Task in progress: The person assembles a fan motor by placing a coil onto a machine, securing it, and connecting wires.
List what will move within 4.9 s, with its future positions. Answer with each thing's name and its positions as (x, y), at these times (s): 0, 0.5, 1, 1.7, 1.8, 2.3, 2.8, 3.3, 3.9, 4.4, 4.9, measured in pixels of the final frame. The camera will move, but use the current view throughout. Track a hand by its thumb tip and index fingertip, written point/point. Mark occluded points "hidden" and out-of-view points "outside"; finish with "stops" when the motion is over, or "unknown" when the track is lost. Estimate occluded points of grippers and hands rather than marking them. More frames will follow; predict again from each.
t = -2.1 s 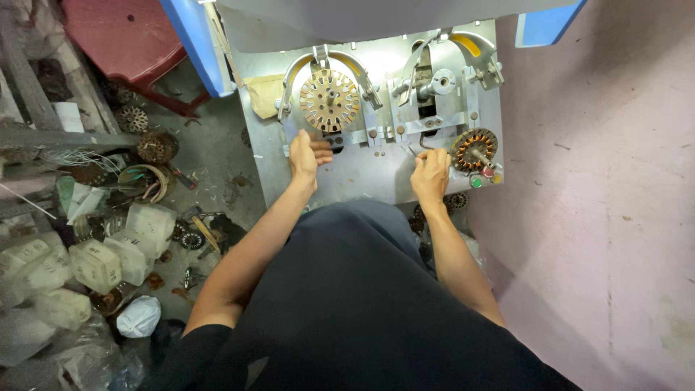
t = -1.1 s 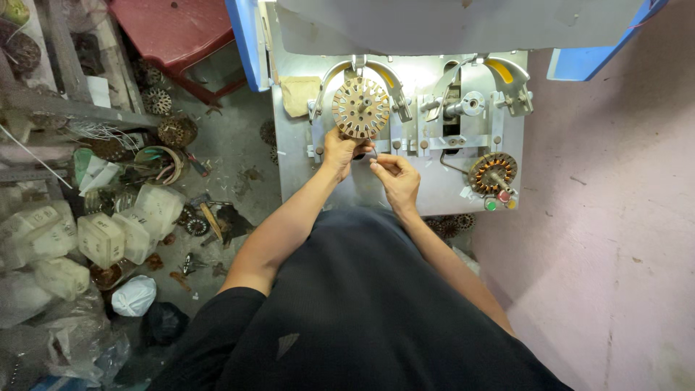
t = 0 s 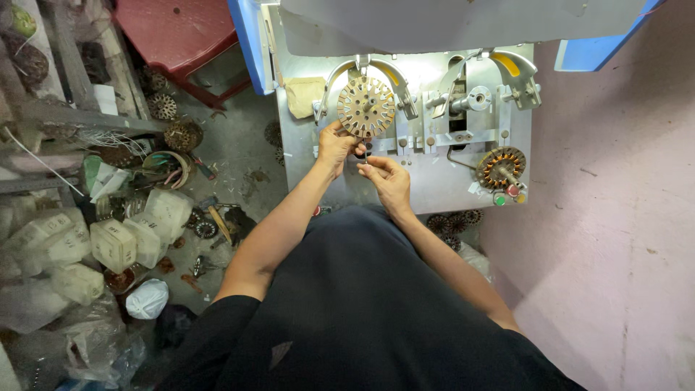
L-shaped metal hex key: (366, 159) (365, 157) (369, 153) (367, 155) (366, 157) (363, 155) (365, 156) (365, 156) (364, 154) (426, 180) (424, 176)
left hand: (362, 133)/(362, 125) (360, 135)/(362, 126) (360, 138)/(362, 128) (362, 137)/(359, 129) (362, 137)/(361, 128) (360, 137)/(360, 130) (358, 134)/(363, 129) (359, 132)/(363, 134) (359, 139)/(357, 130) (381, 137)/(337, 93) (379, 138)/(336, 98)
right hand: (367, 167)/(368, 159) (365, 166)/(366, 159) (376, 160)/(367, 162) (376, 159)/(366, 164) (374, 160)/(364, 165) (371, 160)/(364, 164) (364, 157)/(365, 164) (368, 163)/(366, 167) (367, 160)/(369, 166) (435, 192)/(442, 198) (366, 130)/(371, 119)

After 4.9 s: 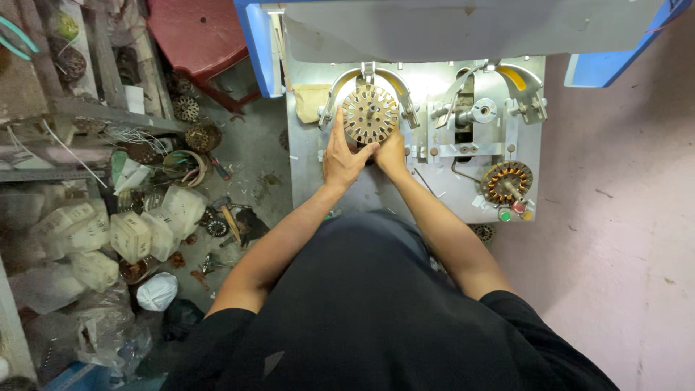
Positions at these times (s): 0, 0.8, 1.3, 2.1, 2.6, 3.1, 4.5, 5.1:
left hand: (378, 145)/(336, 103) (379, 145)/(339, 103) (371, 152)/(344, 114) (314, 115)/(312, 123) (335, 205)/(331, 204) (325, 214)/(321, 203) (345, 125)/(354, 120) (352, 198)/(359, 198)
right hand: (370, 135)/(376, 125) (367, 123)/(373, 108) (364, 145)/(379, 119) (363, 163)/(366, 150) (344, 147)/(336, 140) (351, 186)/(345, 179) (362, 176)/(364, 171) outside

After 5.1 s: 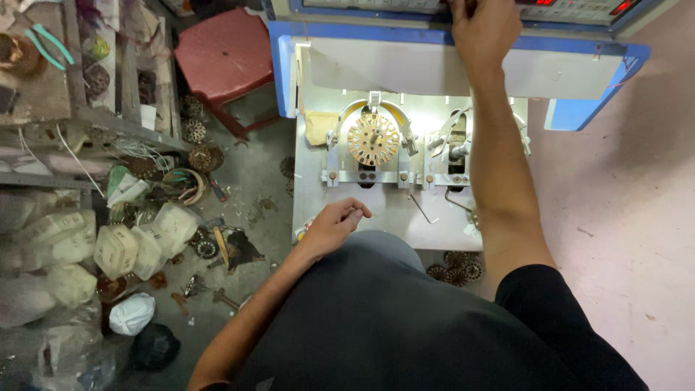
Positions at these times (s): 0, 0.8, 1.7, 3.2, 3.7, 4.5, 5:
unwound slotted stator core with shaft: (372, 139) (372, 139) (372, 139) (372, 139) (372, 139) (376, 121) (375, 124)
left hand: (363, 216)/(369, 217) (358, 222)/(362, 222) (338, 227)/(325, 215) (329, 222)/(323, 219) (331, 224)/(321, 212) (377, 151)/(342, 119) (374, 155)/(338, 122)
right hand: outside/(467, 8) (367, 183)/(360, 177) (374, 191)/(370, 182) (375, 194)/(371, 189) (375, 193)/(370, 189) (379, 194)/(374, 193) (380, 198)/(376, 195)

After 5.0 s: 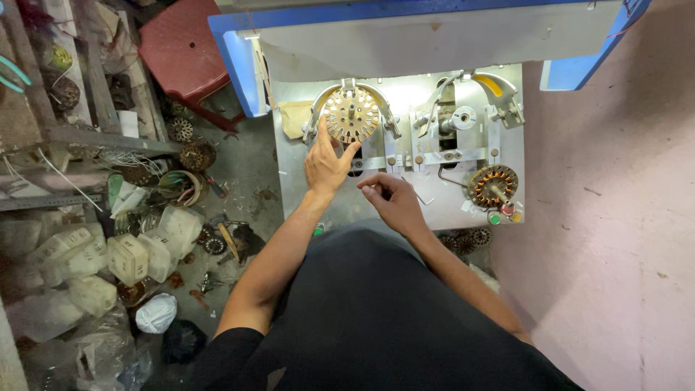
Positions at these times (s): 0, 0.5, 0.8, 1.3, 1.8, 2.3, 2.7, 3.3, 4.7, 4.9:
thin copper wire: hidden (357, 165) (358, 165) (358, 164) (359, 166) (357, 159) (356, 149) (380, 125) (382, 96) hidden
left hand: (359, 145)/(319, 114) (320, 221)/(307, 215) (328, 227)/(322, 214) (330, 230)/(316, 216) (326, 224)/(317, 211) (347, 187)/(353, 186) (350, 190)/(357, 192) (360, 221)/(365, 222) (323, 225)/(318, 211) (322, 226)/(315, 212)
right hand: (365, 190)/(361, 188) (364, 194)/(360, 191) (365, 194)/(362, 191) (366, 193)/(362, 191) (365, 197)/(364, 196) (366, 210)/(364, 209) (364, 170)/(356, 170) (387, 128)/(384, 129) (388, 89)/(387, 91) (373, 120)/(375, 118)

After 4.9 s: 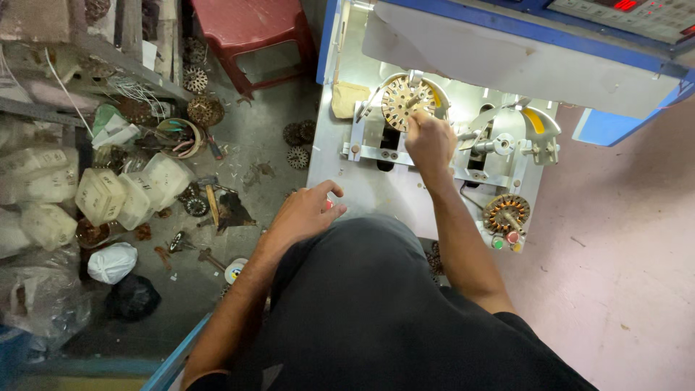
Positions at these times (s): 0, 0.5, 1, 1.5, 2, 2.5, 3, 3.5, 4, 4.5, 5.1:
left hand: (346, 208)/(339, 192) (343, 208)/(336, 193) (347, 205)/(341, 193) (368, 202)/(365, 190) (372, 208)/(369, 195) (368, 209)/(365, 196) (368, 212)/(367, 196) (363, 212)/(368, 197) (357, 216)/(366, 204) (375, 211)/(378, 199) (400, 194)/(398, 186)
right hand: (410, 117)/(411, 117) (413, 117)/(414, 118) (414, 120)/(415, 122) (431, 106)/(423, 108) (411, 86)/(406, 87) (417, 106)/(417, 99) (404, 111)/(405, 107) (412, 120)/(405, 99) (413, 104)/(418, 94) (427, 183)/(433, 180) (425, 209)/(430, 210)

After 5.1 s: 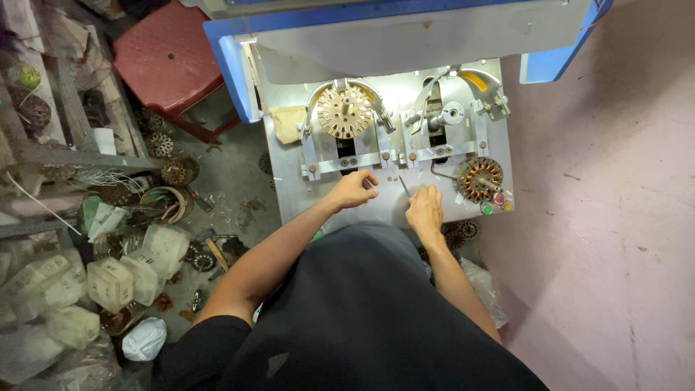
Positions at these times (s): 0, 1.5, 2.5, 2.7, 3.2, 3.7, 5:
L-shaped metal hex key: (405, 188) (349, 150) (351, 148) (352, 147) (351, 148) (356, 153) (421, 154)
unwound slotted stator core with shaft: (344, 111) (346, 109) (346, 107) (347, 107) (348, 107) (349, 105) (318, 94)
left hand: (377, 192)/(375, 185) (348, 133)/(350, 131) (345, 130)/(348, 129) (345, 130)/(348, 129) (346, 132)/(350, 130) (351, 130)/(351, 129) (313, 220)/(315, 219)
right hand: (410, 198)/(416, 198) (362, 159)/(362, 157) (357, 163)/(359, 163) (358, 163)/(359, 162) (357, 164)/(359, 165) (365, 155)/(359, 161) (441, 143)/(446, 159)

